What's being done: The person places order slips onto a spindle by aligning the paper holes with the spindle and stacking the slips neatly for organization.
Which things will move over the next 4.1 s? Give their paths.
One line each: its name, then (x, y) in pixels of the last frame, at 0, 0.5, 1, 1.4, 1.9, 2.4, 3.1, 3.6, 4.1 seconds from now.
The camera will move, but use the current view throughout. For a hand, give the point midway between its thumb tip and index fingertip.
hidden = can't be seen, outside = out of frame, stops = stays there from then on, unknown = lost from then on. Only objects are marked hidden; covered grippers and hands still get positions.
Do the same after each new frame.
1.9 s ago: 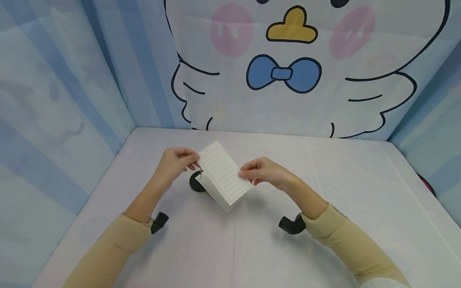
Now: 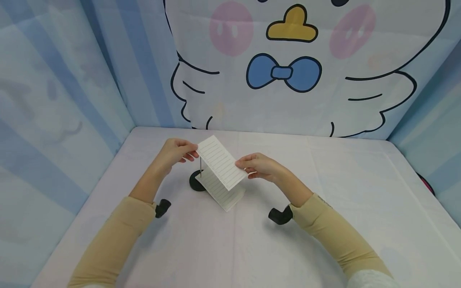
white lined order slip: (222, 162) (222, 162) (222, 163) (221, 162) (219, 164) (221, 175) (221, 181) (221, 184) (221, 186)
left hand: (199, 148) (200, 149) (200, 148) (200, 148) (200, 149) (200, 164) (200, 171) (200, 174) (200, 176)
right hand: (236, 166) (236, 167) (235, 167) (234, 167) (232, 170) (234, 178) (236, 182) (236, 184) (237, 186)

